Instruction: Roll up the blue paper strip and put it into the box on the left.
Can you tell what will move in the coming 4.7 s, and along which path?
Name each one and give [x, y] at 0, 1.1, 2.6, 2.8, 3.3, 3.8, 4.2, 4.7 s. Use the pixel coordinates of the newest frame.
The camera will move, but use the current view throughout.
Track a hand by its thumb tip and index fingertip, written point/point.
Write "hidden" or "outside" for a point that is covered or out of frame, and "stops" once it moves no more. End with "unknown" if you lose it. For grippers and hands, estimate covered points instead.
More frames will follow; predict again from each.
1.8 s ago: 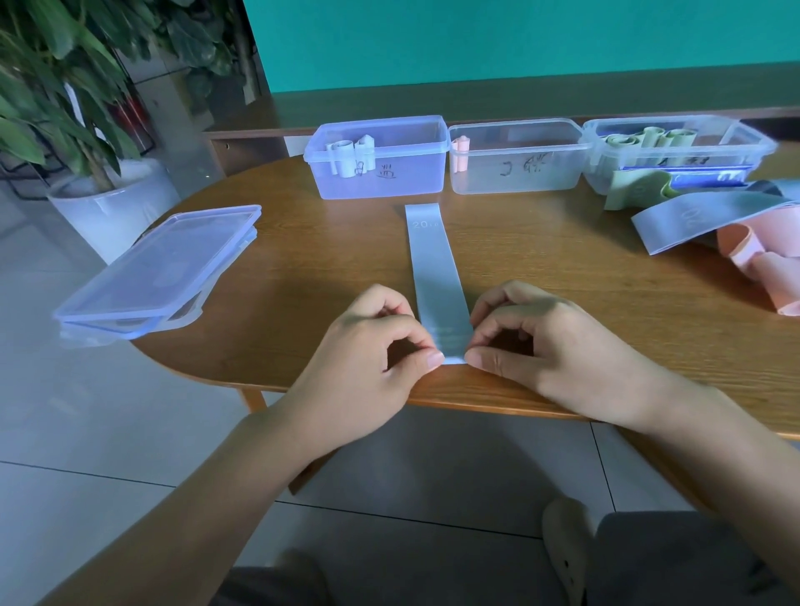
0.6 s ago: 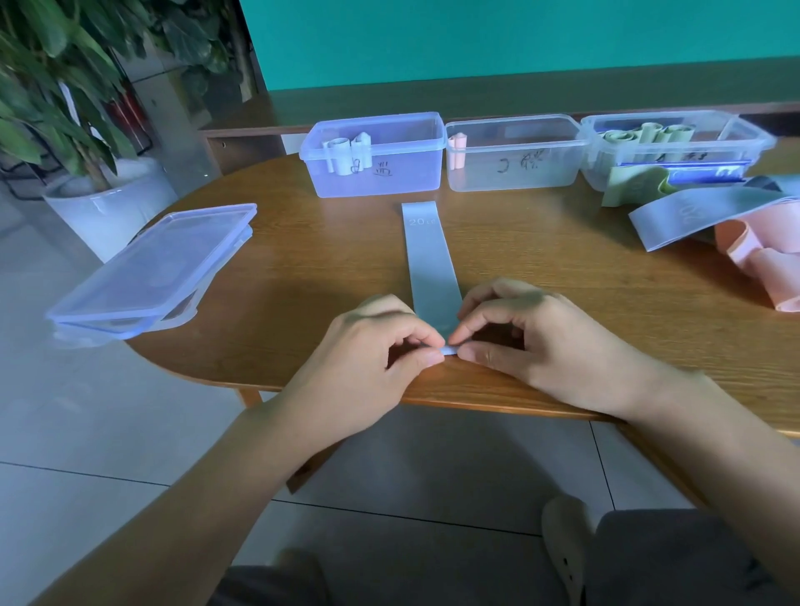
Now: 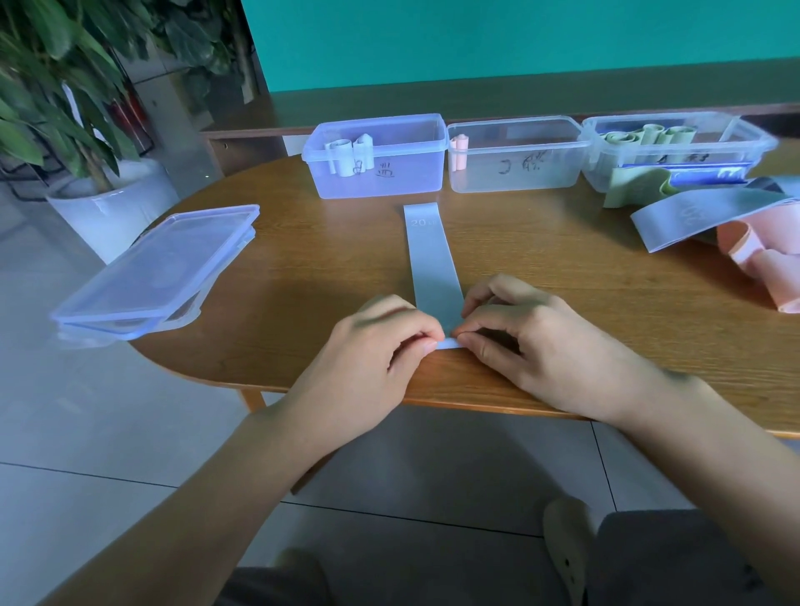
blue strip (resistance band): [434, 275] [433, 267] [429, 255] [429, 252] [429, 248] [429, 243] [428, 239] [428, 236]
left hand: [427, 338]/[436, 338] [433, 335]/[435, 319] [411, 303]/[429, 294] [409, 295]/[428, 289] [399, 284]/[427, 270] [392, 283]/[427, 260] [387, 280]/[427, 257] [421, 269]/[427, 247]
right hand: [466, 338]/[455, 342] [466, 324]/[450, 322] [469, 311]/[449, 297] [464, 308]/[447, 293] [464, 300]/[444, 286] [463, 292]/[443, 273] [461, 283]/[440, 264] [456, 275]/[441, 254]

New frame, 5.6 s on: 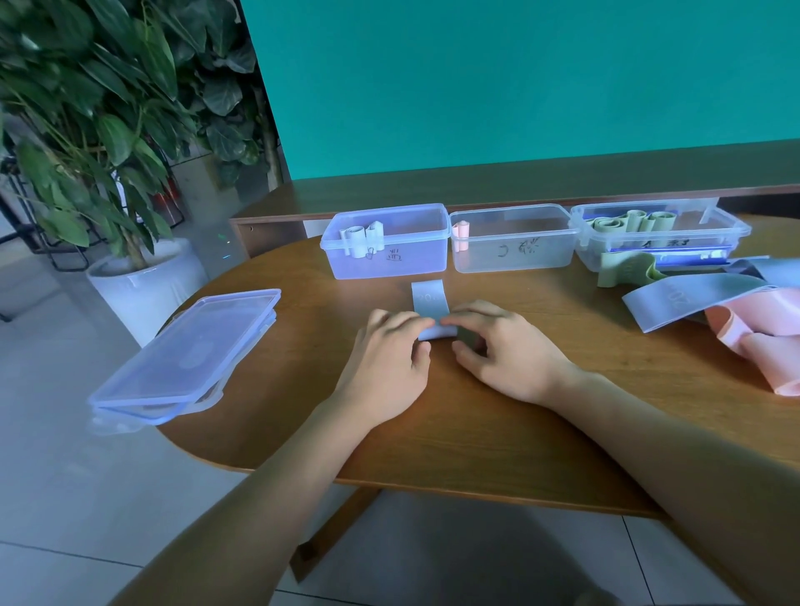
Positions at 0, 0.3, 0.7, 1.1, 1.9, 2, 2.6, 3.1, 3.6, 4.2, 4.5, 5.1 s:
blue strip (resistance band): [432, 311] [431, 308] [432, 304] [432, 300] [431, 294] [431, 292] [431, 288] [429, 281] [426, 278] [427, 254] [407, 220] [393, 231]
left hand: [422, 340]/[431, 318] [424, 335]/[431, 311] [419, 325]/[428, 302] [416, 317]/[431, 299] [413, 307]/[425, 287] [414, 304]/[425, 283] [420, 296]/[424, 272] [423, 288]/[423, 264] [427, 280]/[423, 265] [420, 261]/[425, 264] [387, 238]/[383, 224] [367, 239]/[360, 228]
right hand: [456, 343]/[440, 320] [455, 339]/[439, 313] [455, 329]/[441, 309] [455, 322]/[439, 304] [450, 312]/[436, 287] [450, 311]/[436, 288] [451, 303]/[437, 287] [441, 294]/[431, 270] [441, 281]/[434, 270] [435, 257]/[431, 243] [418, 213]/[416, 207] [392, 225]/[396, 218]

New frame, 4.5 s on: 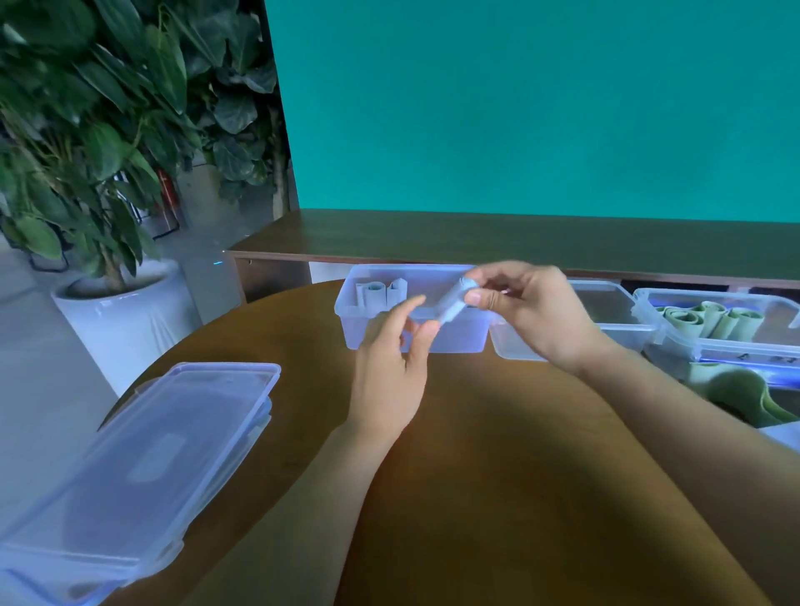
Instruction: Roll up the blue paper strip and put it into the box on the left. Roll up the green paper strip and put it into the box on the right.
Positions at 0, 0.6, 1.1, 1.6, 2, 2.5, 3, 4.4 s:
blue strip (resistance band): [454, 301] [420, 293] stops
left hand: [427, 322]/[421, 300] [397, 315]/[388, 297] [401, 314]/[386, 291] [402, 315]/[386, 292] [403, 316]/[386, 291] [402, 318]/[387, 292] [636, 446]/[623, 403] outside
right hand: [470, 295]/[467, 286] [420, 287]/[424, 277] [416, 289]/[420, 283] [415, 288]/[429, 295] [423, 283]/[431, 296] [446, 269]/[445, 267] [739, 452]/[740, 484] outside

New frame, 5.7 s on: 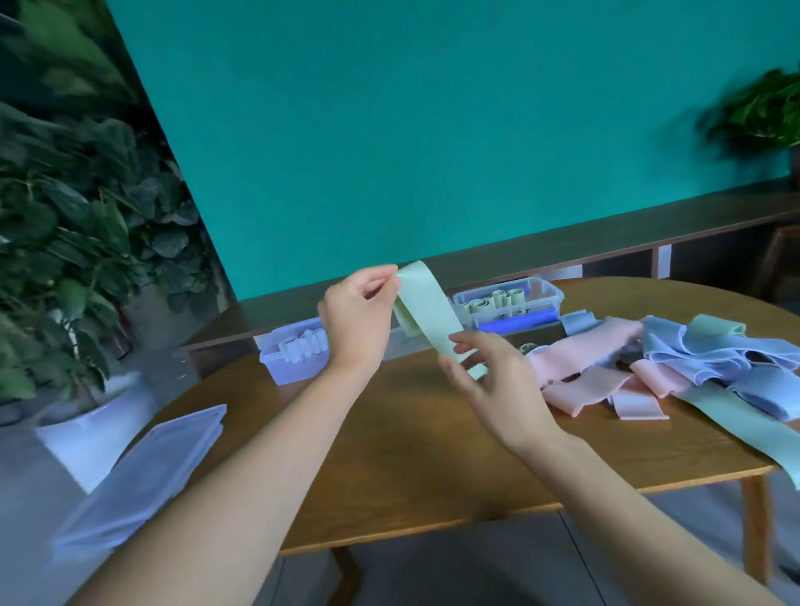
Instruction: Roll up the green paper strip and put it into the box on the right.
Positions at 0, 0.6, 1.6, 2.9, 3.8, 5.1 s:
green strip (resistance band): [431, 309] [329, 447] [352, 422] [340, 458] [340, 430] [390, 447]
left hand: [394, 280]/[393, 268] [294, 390]/[300, 386] [269, 364]/[287, 372] [276, 291]/[279, 308] [293, 275]/[306, 285] [353, 366]/[355, 367]
right hand: [443, 355]/[451, 335] [378, 470]/[373, 429] [402, 349]/[406, 355] [310, 321]/[311, 323] [331, 262]/[329, 262] [372, 361]/[372, 363]

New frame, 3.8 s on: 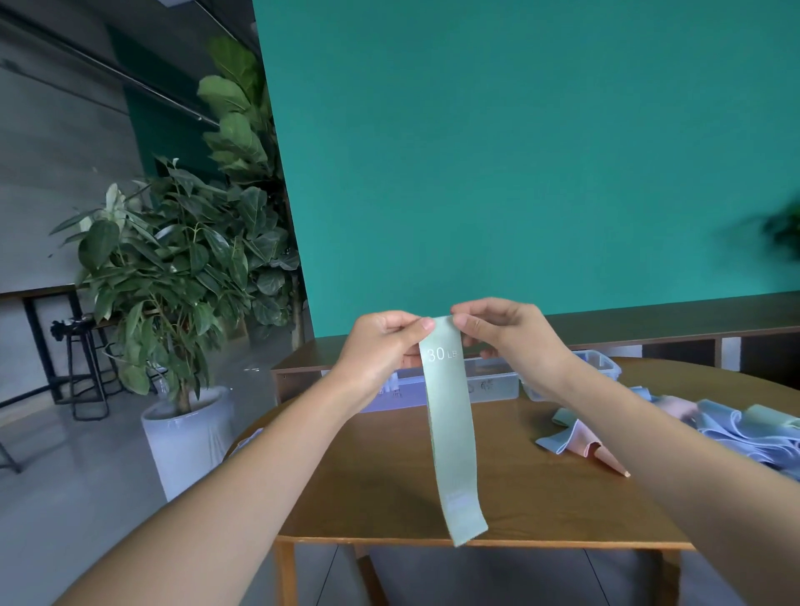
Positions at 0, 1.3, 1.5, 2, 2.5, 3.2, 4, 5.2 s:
green strip (resistance band): [454, 431] [453, 481] [453, 485] [445, 468] [442, 462] stops
left hand: [430, 323]/[434, 331] [426, 404]/[427, 406] [427, 408]/[425, 407] [423, 439]/[421, 420] [450, 509]/[445, 506] [443, 497]/[440, 502] [449, 508]/[447, 505] [445, 494]/[446, 490]
right hand: [457, 318]/[452, 317] [442, 403]/[442, 405] [443, 404]/[443, 405] [453, 442]/[450, 438] [464, 512]/[463, 502] [462, 504]/[471, 512] [464, 512]/[459, 507] [462, 497]/[455, 496]

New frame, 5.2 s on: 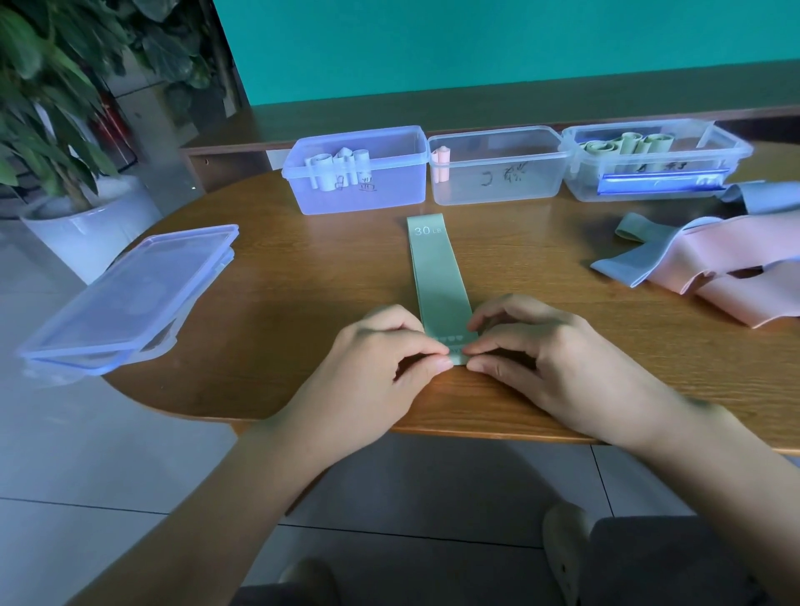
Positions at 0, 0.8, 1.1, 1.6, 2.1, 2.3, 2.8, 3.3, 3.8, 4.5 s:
green strip (resistance band): [440, 289] [439, 283] [438, 280] [437, 277] [436, 272] [435, 270] [435, 265] [435, 262] [433, 257] [433, 249]
left hand: [447, 358]/[447, 344] [442, 341]/[445, 332] [438, 342]/[442, 331] [432, 323]/[439, 310] [435, 322]/[439, 307] [435, 319]/[437, 304] [433, 308]/[437, 291] [431, 305]/[437, 286] [418, 290]/[432, 276] [409, 283]/[429, 263]
right hand: [478, 362]/[462, 354] [474, 349]/[459, 341] [473, 338]/[459, 335] [469, 329]/[457, 319] [471, 325]/[458, 317] [470, 320]/[456, 312] [467, 318]/[453, 301] [466, 318]/[448, 298] [462, 308]/[446, 288] [455, 296]/[442, 270]

